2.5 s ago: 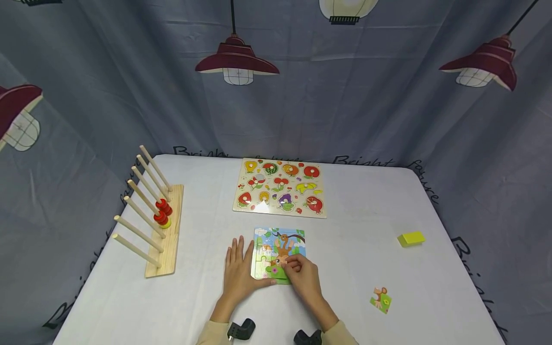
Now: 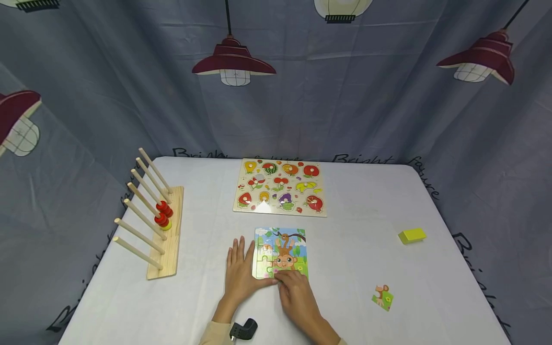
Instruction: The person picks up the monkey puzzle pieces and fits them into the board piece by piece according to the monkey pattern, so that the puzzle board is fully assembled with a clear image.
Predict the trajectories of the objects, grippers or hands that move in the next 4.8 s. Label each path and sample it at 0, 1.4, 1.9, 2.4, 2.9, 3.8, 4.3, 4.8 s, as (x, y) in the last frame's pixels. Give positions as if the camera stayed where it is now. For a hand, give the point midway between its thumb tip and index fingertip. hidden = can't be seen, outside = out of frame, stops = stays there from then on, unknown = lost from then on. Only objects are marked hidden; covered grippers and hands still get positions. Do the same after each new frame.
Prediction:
monkey puzzle piece with yellow flower: (384, 298) (382, 299) (385, 296) (386, 297) (376, 291) (317, 273) (300, 268) (297, 269)
right hand: (282, 281) (400, 287) (390, 297) (390, 300) (385, 293) (328, 270) (312, 266) (309, 266)

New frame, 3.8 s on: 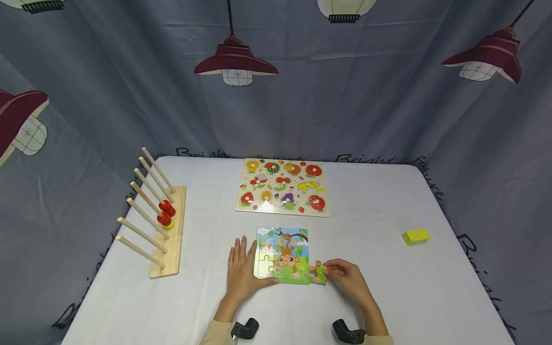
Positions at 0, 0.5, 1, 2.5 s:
monkey puzzle piece with yellow flower: (319, 273) (301, 268) (299, 269) hidden
right hand: (330, 270) (314, 266) (311, 266) unknown

